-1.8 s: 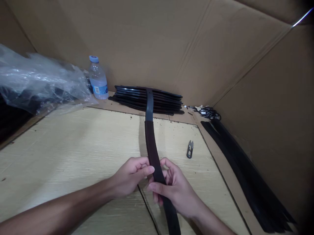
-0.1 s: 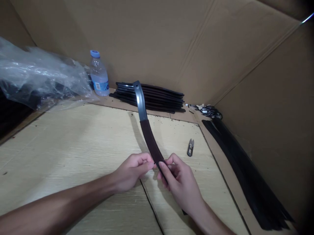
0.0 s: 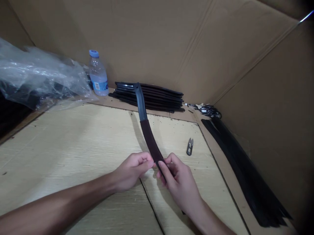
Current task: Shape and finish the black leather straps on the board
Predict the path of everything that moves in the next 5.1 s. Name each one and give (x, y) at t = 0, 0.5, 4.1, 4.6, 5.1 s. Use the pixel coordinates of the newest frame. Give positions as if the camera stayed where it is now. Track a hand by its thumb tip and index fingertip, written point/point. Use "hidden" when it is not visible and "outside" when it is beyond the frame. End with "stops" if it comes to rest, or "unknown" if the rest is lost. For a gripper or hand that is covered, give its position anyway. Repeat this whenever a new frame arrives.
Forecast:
black strap with brown cord wrapping: (155, 150) (144, 147) (140, 143) (137, 139) (149, 142)
thin dark cord: (151, 205) (160, 222) (150, 228) (141, 201) (145, 192)
left hand: (154, 162)/(149, 169) (156, 161)/(146, 172) (149, 150)/(136, 156) (147, 147)/(144, 155) (152, 162)/(151, 160)
right hand: (159, 163)/(164, 171) (152, 174)/(159, 167) (243, 208)/(223, 180) (147, 154)/(145, 166) (159, 155)/(154, 169)

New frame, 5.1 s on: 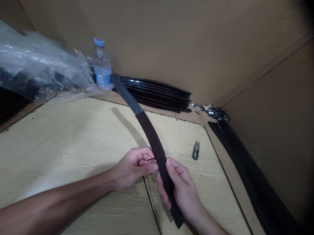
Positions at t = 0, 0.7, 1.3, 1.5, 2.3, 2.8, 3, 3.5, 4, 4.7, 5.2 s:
black strap with brown cord wrapping: (156, 144) (153, 146) (154, 151) (156, 152) (158, 150) (156, 146) (154, 141) (153, 146) (155, 150) (156, 152) (157, 147)
thin dark cord: (151, 202) (148, 204) (149, 206) (149, 207) (149, 210) (146, 209) (146, 208) (147, 211) (146, 208) stops
left hand: (160, 168)/(157, 165) (160, 164)/(155, 165) (162, 175)/(162, 170) (162, 177)/(164, 172) (163, 173)/(157, 171) (162, 164)/(154, 165) (162, 162)/(153, 162) (162, 169)/(158, 166) (160, 167)/(154, 172) (164, 176)/(160, 173) (163, 167)/(155, 169)
right hand: (167, 160)/(161, 176) (164, 162)/(160, 176) (160, 169)/(160, 177) (162, 171)/(165, 175) (167, 159)/(166, 173) (166, 161)/(169, 172) (164, 165)/(166, 169) (155, 177)/(160, 171) (167, 161)/(166, 174) (169, 162)/(167, 176) (166, 166)/(167, 172)

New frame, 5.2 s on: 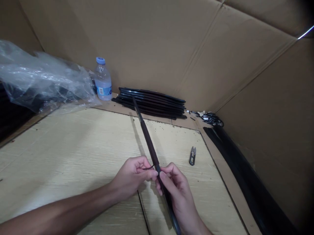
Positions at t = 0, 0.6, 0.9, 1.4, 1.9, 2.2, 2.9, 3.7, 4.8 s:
left hand: (159, 173)/(151, 175) (158, 177)/(157, 173) (157, 172)/(149, 173) (157, 176)/(156, 170) (156, 174)/(151, 171) (156, 175)/(149, 176) (156, 170)/(148, 175) (156, 168)/(148, 175) (159, 178)/(156, 182)
right hand: (161, 171)/(162, 177) (152, 188)/(163, 180) (161, 176)/(167, 177) (151, 190)/(154, 170) (158, 175)/(157, 168) (152, 188)/(158, 177) (151, 184)/(152, 172) (151, 184)/(155, 171) (153, 183)/(162, 181)

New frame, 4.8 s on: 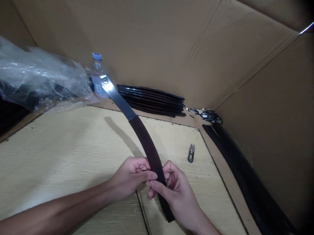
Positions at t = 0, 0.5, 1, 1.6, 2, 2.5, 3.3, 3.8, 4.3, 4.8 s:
left hand: (157, 176)/(155, 180) (157, 175)/(154, 179) (156, 173)/(150, 180) (155, 171)/(148, 181) (156, 168)/(156, 181) (154, 169)/(152, 174) (159, 175)/(156, 169) (158, 175)/(155, 176) (157, 174)/(155, 181) (155, 170)/(158, 181)
right hand: (152, 180)/(161, 178) (161, 167)/(164, 180) (161, 166)/(162, 181) (162, 167)/(163, 181) (164, 165)/(164, 178) (154, 175)/(154, 169) (151, 181)/(161, 177) (153, 177)/(153, 169) (160, 166)/(160, 182) (160, 166)/(160, 180)

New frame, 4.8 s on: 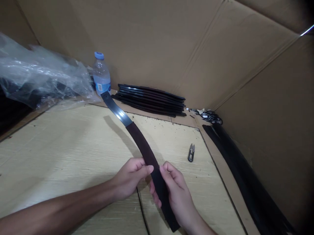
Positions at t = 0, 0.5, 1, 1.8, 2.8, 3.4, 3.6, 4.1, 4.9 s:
black strap with brown cord wrapping: (149, 155) (151, 154) (156, 151) (156, 148) (152, 147) (149, 155) (151, 161) stops
plain black strap: hidden hidden hidden (260, 173) hidden (192, 221) (192, 205) (188, 212) (188, 212)
small thread snips: (191, 153) (191, 153) (191, 153) (191, 153) (191, 153) (191, 153) (191, 153) (191, 153) (184, 160)
thin dark cord: (142, 211) (146, 211) (162, 223) (182, 223) (174, 229) (172, 178) (173, 176) (175, 181) (172, 182)
left hand: (156, 168)/(159, 179) (159, 171)/(159, 179) (163, 166)/(161, 156) (163, 162)/(163, 152) (155, 156)/(158, 147) (152, 167)/(153, 158) (153, 172)/(154, 162) (154, 173)/(155, 163) (155, 174)/(154, 165)
right hand: (161, 164)/(160, 178) (162, 165)/(161, 177) (165, 164)/(164, 177) (216, 153)/(221, 151) (221, 180)/(210, 185) (183, 170)/(182, 179) (183, 168)/(186, 179) (188, 163)/(192, 168) (180, 164)/(188, 172)

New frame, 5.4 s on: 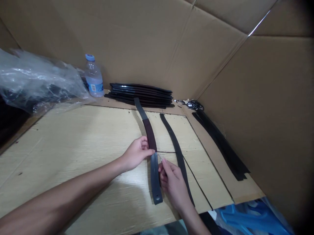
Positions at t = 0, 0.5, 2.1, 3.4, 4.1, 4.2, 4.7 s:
black strap with brown cord wrapping: (152, 144) (153, 144) (153, 143) (144, 141) (139, 146) (139, 145) (137, 144)
small thread snips: (162, 161) (161, 159) (171, 150) (171, 135) (162, 136) (164, 134) (163, 146)
thin dark cord: (189, 168) (189, 169) (197, 188) stops
right hand: (164, 159)/(161, 172) (161, 159)/(159, 170) (158, 152)/(165, 158) (161, 143)/(166, 144) (154, 144)/(160, 144) (156, 140)/(161, 142) (164, 149)/(162, 146)

